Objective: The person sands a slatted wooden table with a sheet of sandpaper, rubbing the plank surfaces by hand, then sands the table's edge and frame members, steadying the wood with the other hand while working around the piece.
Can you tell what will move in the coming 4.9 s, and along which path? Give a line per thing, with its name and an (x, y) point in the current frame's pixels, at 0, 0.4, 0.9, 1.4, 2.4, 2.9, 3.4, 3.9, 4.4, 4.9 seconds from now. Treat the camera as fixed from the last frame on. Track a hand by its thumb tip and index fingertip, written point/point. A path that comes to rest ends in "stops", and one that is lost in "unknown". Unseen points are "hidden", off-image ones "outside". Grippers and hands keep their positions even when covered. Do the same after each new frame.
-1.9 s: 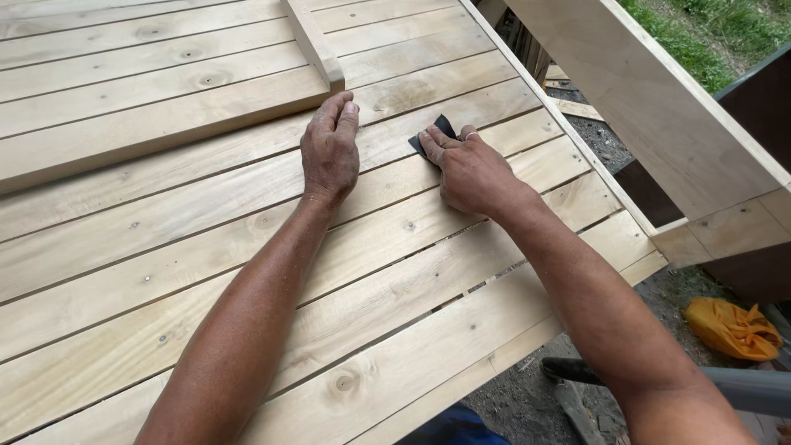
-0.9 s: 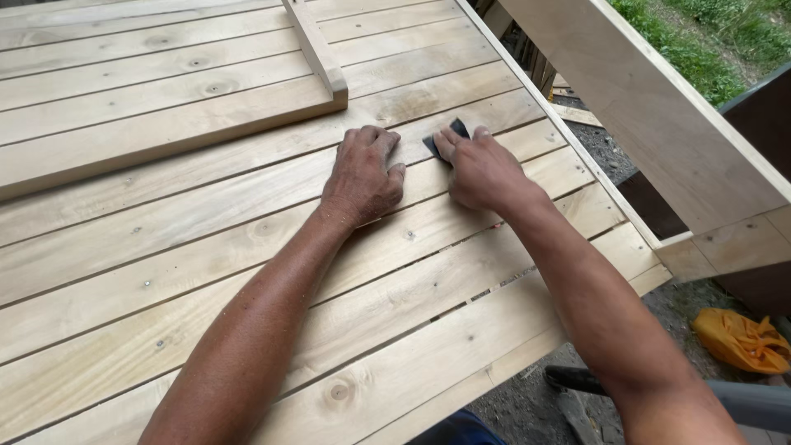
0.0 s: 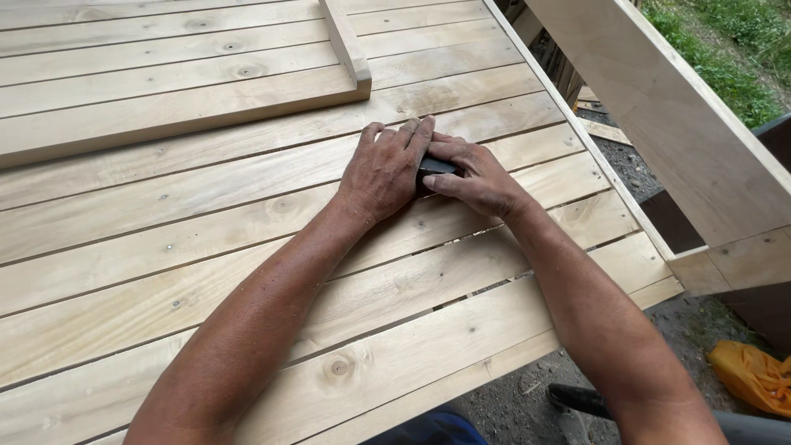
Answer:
black folded sandpaper sheet: (433, 168) (364, 78) (362, 95) (384, 98) (385, 116) (390, 106) (403, 133) (432, 128) (449, 97) (439, 129)
left hand: (418, 157)/(424, 113) (336, 82)/(348, 28) (343, 100)/(341, 82) (376, 108)/(358, 112) (387, 80)/(369, 65) (368, 81)/(355, 65) (389, 92)/(380, 80) (422, 83)/(415, 87) (438, 67)/(431, 70) (442, 77)/(434, 77)
right hand: (424, 187)/(415, 146) (387, 162)/(398, 108) (390, 158)/(398, 112) (393, 156)/(403, 112) (394, 156)/(404, 112) (427, 118)/(432, 78) (439, 115)/(451, 93) (471, 99)/(476, 90) (468, 100)/(473, 85) (471, 102)/(474, 92)

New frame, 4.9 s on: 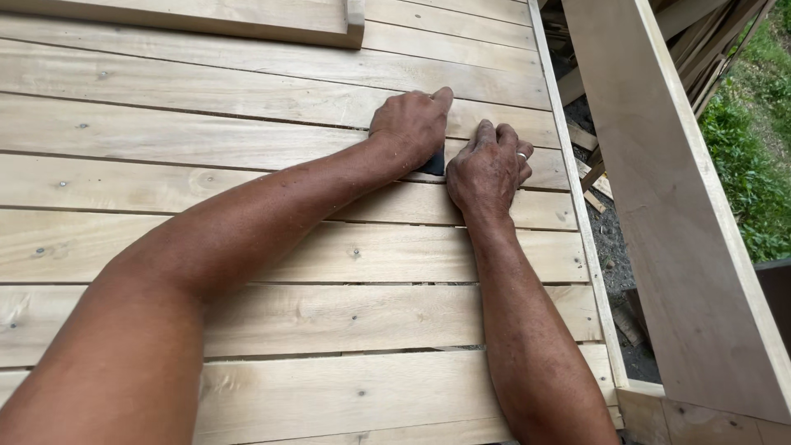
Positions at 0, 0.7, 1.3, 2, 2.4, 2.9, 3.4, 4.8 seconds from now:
black folded sandpaper sheet: (434, 156) (422, 163) (416, 127) (356, 157) (388, 128) (313, 144) (340, 141) (374, 90)
left hand: (453, 102)/(447, 99) (435, 105)/(428, 101) (420, 81)/(415, 90) (364, 107)/(361, 104) (388, 80)/(385, 77) (322, 96)/(313, 96) (356, 99)/(347, 99) (370, 38)/(365, 40)
right hand: (472, 140)/(481, 130) (455, 143)/(465, 125) (456, 141)/(467, 124) (379, 157)/(426, 120) (384, 161)/(426, 123) (367, 170)/(395, 124) (365, 168)/(394, 122) (371, 163)/(396, 119)

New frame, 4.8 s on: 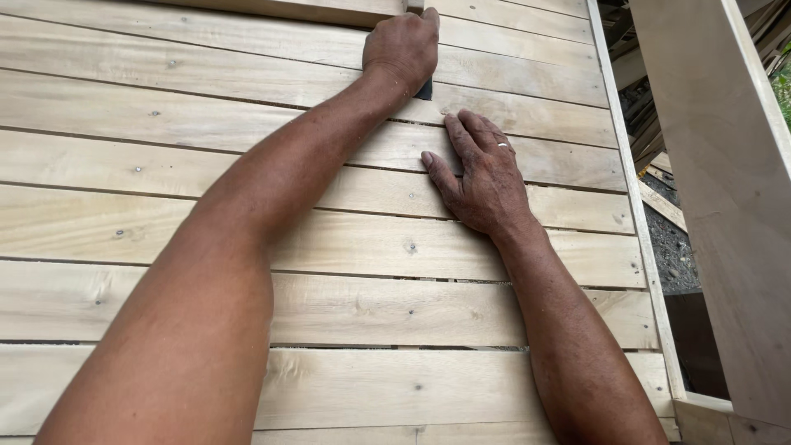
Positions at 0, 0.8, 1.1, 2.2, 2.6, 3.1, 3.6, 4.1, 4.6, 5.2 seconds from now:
black folded sandpaper sheet: (424, 84) (425, 94) (391, 149) (430, 94) (380, 95) (389, 101) (386, 116) (392, 87) (385, 93) (368, 75)
left hand: (425, 31)/(419, 33) (429, 46)/(417, 54) (407, 94)/(396, 98) (435, 42)/(427, 45) (391, 48)/(379, 51) (399, 54)/(390, 52) (395, 67)/(384, 70) (402, 35)/(396, 39) (393, 34)/(386, 39) (372, 18)/(365, 21)
right hand: (426, 158)/(452, 114) (427, 159)/(450, 116) (426, 157)/(451, 116) (431, 158)/(451, 119) (434, 155)/(454, 116) (434, 157)/(454, 121) (436, 158)/(455, 123) (437, 157)/(461, 123) (393, 166)/(410, 122) (371, 162)/(401, 100)

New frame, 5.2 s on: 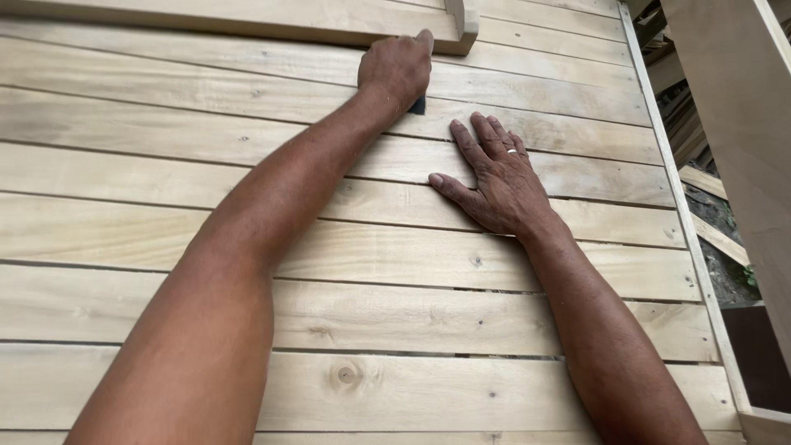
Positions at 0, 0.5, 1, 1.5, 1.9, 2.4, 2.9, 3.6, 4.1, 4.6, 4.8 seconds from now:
black folded sandpaper sheet: (418, 100) (408, 106) (396, 153) (422, 183) (421, 201) (419, 201) (431, 173) (493, 132) (475, 142) (503, 177) (427, 199)
left hand: (425, 49)/(417, 52) (415, 52)/(406, 54) (408, 105)/(399, 111) (424, 133)/(419, 139) (419, 152)/(413, 151) (424, 155)/(415, 153) (443, 135)/(430, 133) (505, 87)/(495, 91) (485, 87)/(475, 88) (516, 126)/(507, 127) (433, 148)/(424, 156)
right hand: (431, 181)/(455, 123) (434, 176)/(457, 120) (433, 169)/(460, 118) (458, 152)/(460, 121) (474, 150)/(474, 119) (471, 154)/(471, 120) (519, 141)/(546, 119) (519, 143)/(548, 121) (521, 143)/(548, 122) (535, 137)/(553, 121) (539, 142)/(554, 126)

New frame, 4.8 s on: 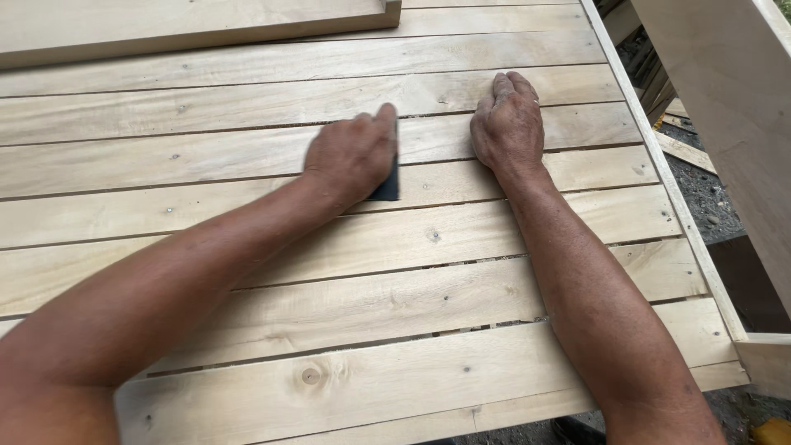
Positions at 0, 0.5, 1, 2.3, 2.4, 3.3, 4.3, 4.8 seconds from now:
black folded sandpaper sheet: (387, 180) (388, 167) (356, 179) (343, 181) (340, 177) (313, 97) (262, 85) (234, 83)
left hand: (381, 126)/(375, 137) (392, 112)/(382, 122) (346, 136)/(341, 143) (331, 149)/(313, 144) (325, 161)/(295, 143) (220, 141)/(179, 105) (206, 126)/(172, 90) (199, 144)/(180, 100)
right hand: (491, 99)/(505, 80) (438, 106)/(454, 75) (401, 129)/(398, 97) (328, 140)/(353, 150) (324, 143)/(350, 146) (314, 62)/(327, 64) (262, 54)/(279, 55) (226, 48)/(252, 56)

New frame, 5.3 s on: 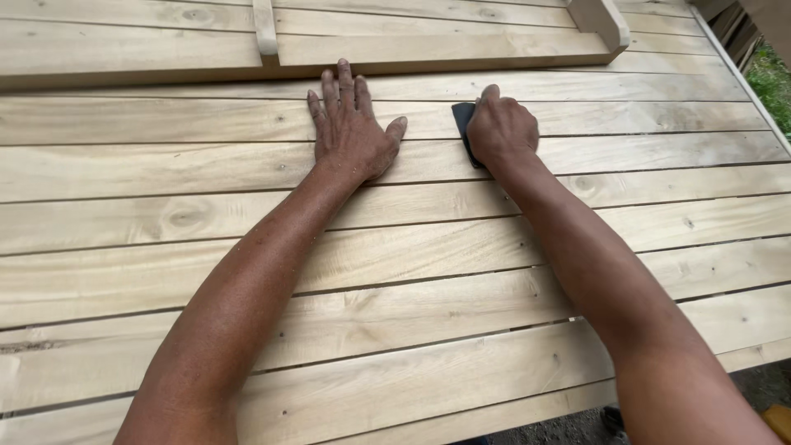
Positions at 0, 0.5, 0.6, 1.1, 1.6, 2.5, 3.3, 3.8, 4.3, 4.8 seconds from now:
black folded sandpaper sheet: (466, 127) (448, 158) (438, 114) (447, 189) (441, 170) (419, 152) (422, 131) (409, 144) (255, 171) (375, 144)
left hand: (406, 123)/(364, 77) (398, 118)/(364, 77) (394, 140)/(363, 96) (389, 153)/(356, 109) (394, 156)/(361, 111) (386, 146)/(360, 105) (251, 170)/(214, 118) (247, 174)/(218, 121) (231, 143)/(249, 125) (262, 140)/(267, 117)
right hand: (481, 101)/(489, 106) (458, 130)/(469, 141) (456, 92)/(463, 96) (463, 169)/(471, 175) (457, 144)/(465, 151) (432, 131)/(442, 140) (414, 114)/(422, 111) (401, 131)/(418, 130) (261, 153)/(242, 132) (369, 128)/(381, 126)

